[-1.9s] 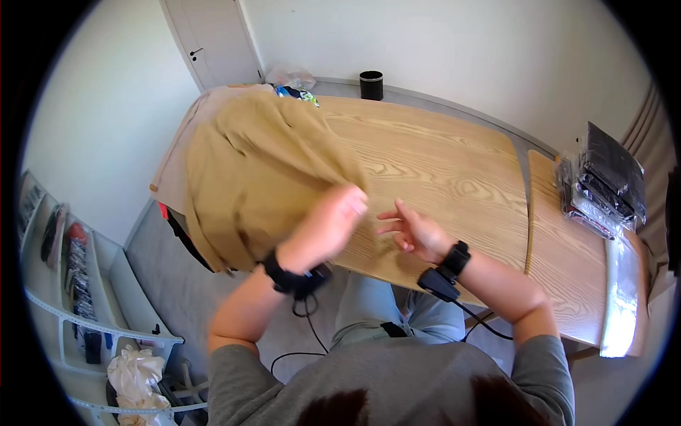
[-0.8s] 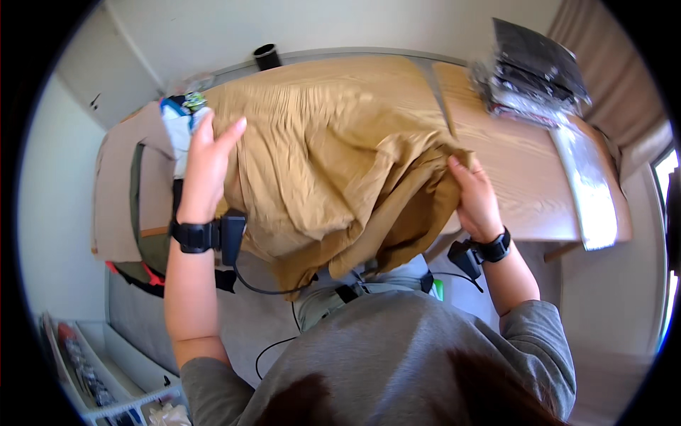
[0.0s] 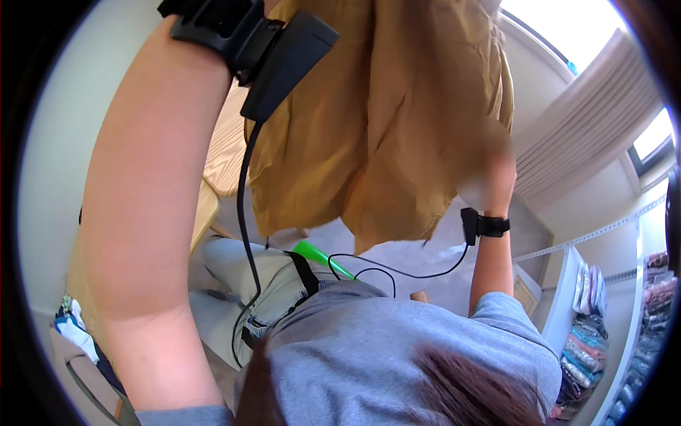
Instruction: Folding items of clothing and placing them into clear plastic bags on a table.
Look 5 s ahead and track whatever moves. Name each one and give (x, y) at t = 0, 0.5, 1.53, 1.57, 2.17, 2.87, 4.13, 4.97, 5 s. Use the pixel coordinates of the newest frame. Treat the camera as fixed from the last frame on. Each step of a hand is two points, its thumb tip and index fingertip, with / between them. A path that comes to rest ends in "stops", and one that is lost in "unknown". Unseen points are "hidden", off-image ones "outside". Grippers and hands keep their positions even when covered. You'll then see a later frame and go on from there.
khaki cargo pants: (383, 117) (396, 186) (369, 181) (371, 182) (365, 178) (359, 209) (335, 165) (261, 149) (252, 151)
left hand: outside (375, 135)/(380, 123) (349, 139)/(332, 138) (358, 142)/(342, 135) (359, 151)/(349, 126) (356, 162)/(353, 136) (341, 109)/(343, 93) (125, 45)/(136, 6) (110, 54)/(121, 17)
right hand: (494, 152)/(490, 143) (437, 192)/(434, 181) (401, 142)/(391, 141) (396, 140)/(386, 139) (380, 150)/(368, 143) (369, 166)/(364, 158) (369, 215)/(371, 197) (365, 219)/(366, 216) (367, 216)/(368, 214)

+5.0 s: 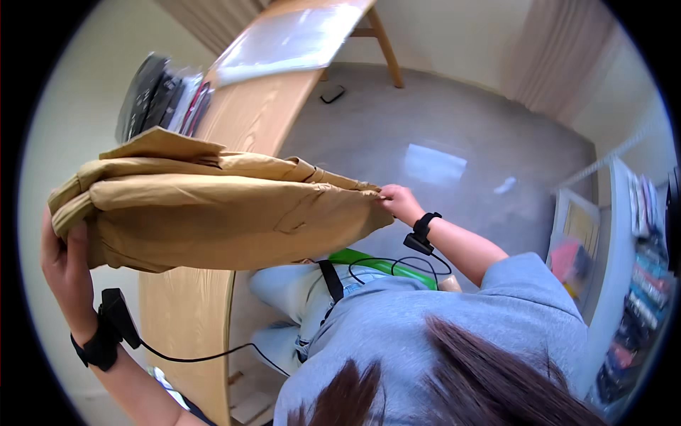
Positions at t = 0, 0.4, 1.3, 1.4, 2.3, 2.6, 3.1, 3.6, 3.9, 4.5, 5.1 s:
khaki cargo pants: (218, 209) (190, 248) (227, 280) (228, 280) (209, 294) (213, 295) (198, 297) (209, 262) (200, 274) (219, 263) (189, 309)
left hand: (73, 221)/(63, 191) (105, 351)/(102, 338) (194, 374)/(182, 374) (195, 374)/(182, 372) (176, 362)/(172, 361) (194, 373)/(194, 383) (152, 367)/(154, 363) (190, 325)/(183, 318) (191, 342)/(182, 339) (189, 327)/(192, 326) (149, 350)/(145, 341)
right hand: (378, 201)/(379, 199) (323, 99)/(323, 88) (212, 170)/(209, 161) (218, 170)/(212, 160) (234, 277)/(213, 255) (222, 344)/(198, 334) (208, 345)/(198, 332) (190, 300)/(191, 298) (178, 294)/(180, 285) (203, 271)/(202, 254) (194, 332)/(184, 321)

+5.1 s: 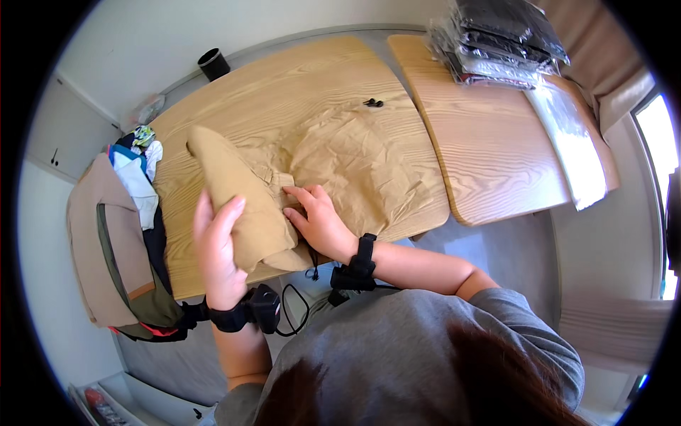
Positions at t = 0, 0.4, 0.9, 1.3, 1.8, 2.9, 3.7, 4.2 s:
khaki cargo pants: (303, 179) (338, 182) (331, 177) (335, 181) (338, 163) stops
clear plastic bag: hidden hidden hidden hidden hidden (568, 137) (594, 115) (334, 124)
left hand: (240, 200)/(236, 173) (336, 185)/(324, 147) (356, 223)/(343, 186) (348, 231)/(334, 190) (346, 251)/(338, 207) (345, 227)/(344, 188) (350, 225)/(343, 185) (304, 239)/(310, 208)
right hand: (291, 213)/(289, 188) (320, 207)/(303, 203) (396, 232)/(389, 234) (372, 154)/(377, 159) (373, 147)/(375, 117) (565, 169)/(567, 167) (577, 93)/(566, 88) (311, 232)/(307, 226)

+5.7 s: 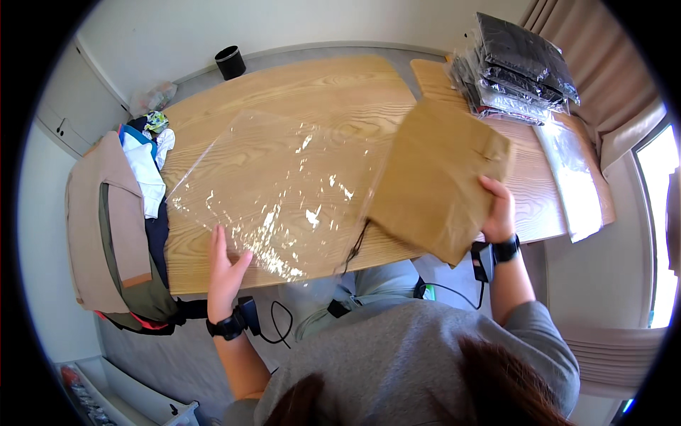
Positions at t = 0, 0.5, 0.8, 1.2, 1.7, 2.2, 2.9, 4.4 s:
khaki cargo pants: (438, 179) (518, 201) (504, 191) (484, 182) (441, 195) (439, 208) (366, 217) (344, 178)
clear plastic bag: (279, 197) (303, 158) (303, 158) (303, 158) (303, 158) (299, 155) (280, 146) (276, 153)
left hand: (247, 254)/(220, 225) (268, 194)/(248, 166) (345, 244)/(344, 223) (384, 248)/(385, 220) (328, 235)/(330, 223) (320, 231)/(309, 205) (292, 227)/(292, 189) (286, 237)/(295, 191)
right hand: (482, 179)/(469, 168) (554, 226)/(549, 206) (558, 224)/(548, 199) (543, 212)/(525, 183) (483, 201)/(466, 182) (479, 216)/(463, 196) (403, 192)/(376, 191) (372, 190)/(359, 189)

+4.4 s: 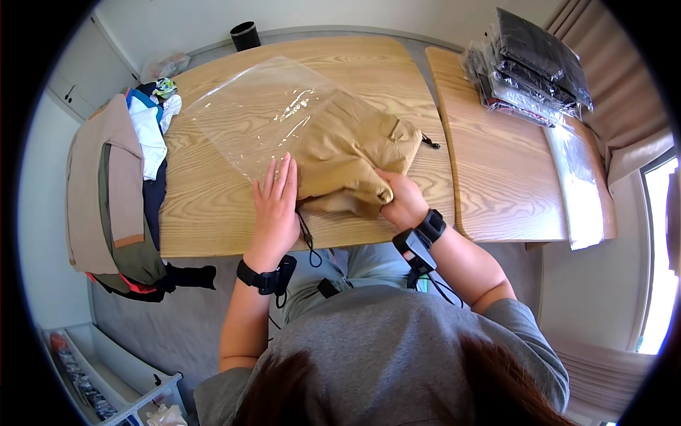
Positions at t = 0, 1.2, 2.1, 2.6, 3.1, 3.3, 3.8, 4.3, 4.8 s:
khaki cargo pants: (346, 154) (271, 146) (254, 117) (330, 132) stops
clear plastic bag: (279, 122) (247, 138) (257, 148) (239, 174) (269, 174) (304, 172) (355, 173) (359, 177) (353, 174)
left hand: (281, 208)/(293, 161) (328, 215)/(310, 183) (326, 263)/(311, 231) (278, 304)/(274, 282) (220, 214)/(218, 217) (249, 207)/(243, 209) (350, 269)/(368, 246) (345, 263)/(361, 241) (287, 260)/(305, 225)
right hand: (373, 169)/(360, 168) (290, 159)/(281, 158) (246, 157)/(249, 154) (289, 250)/(286, 257) (331, 143)/(338, 151) (379, 144)/(384, 153) (446, 211)/(440, 212) (385, 273)/(374, 264) (458, 217)/(445, 195)

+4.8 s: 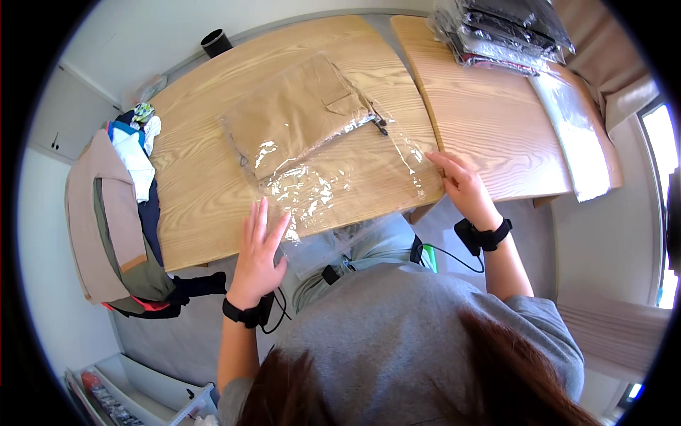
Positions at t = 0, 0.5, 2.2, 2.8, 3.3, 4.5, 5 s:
khaki cargo pants: (298, 117) (298, 117) (276, 151) (289, 109) (315, 129) (317, 149) (315, 149)
clear plastic bag: (325, 154) (321, 164) (258, 111) (275, 73) (311, 125) (318, 141) (317, 141)
left hand: (281, 252)/(290, 215) (271, 219)/(269, 184) (121, 115)/(149, 120) (151, 62)/(174, 71) (229, 174)/(253, 185) (254, 179)/(265, 192) (253, 179)/(261, 195)
right hand: (448, 180)/(430, 160) (440, 180)/(434, 173) (389, 40)/(355, 48) outside (418, 112)/(404, 130) (325, 175)/(323, 144) (327, 168)/(331, 132)

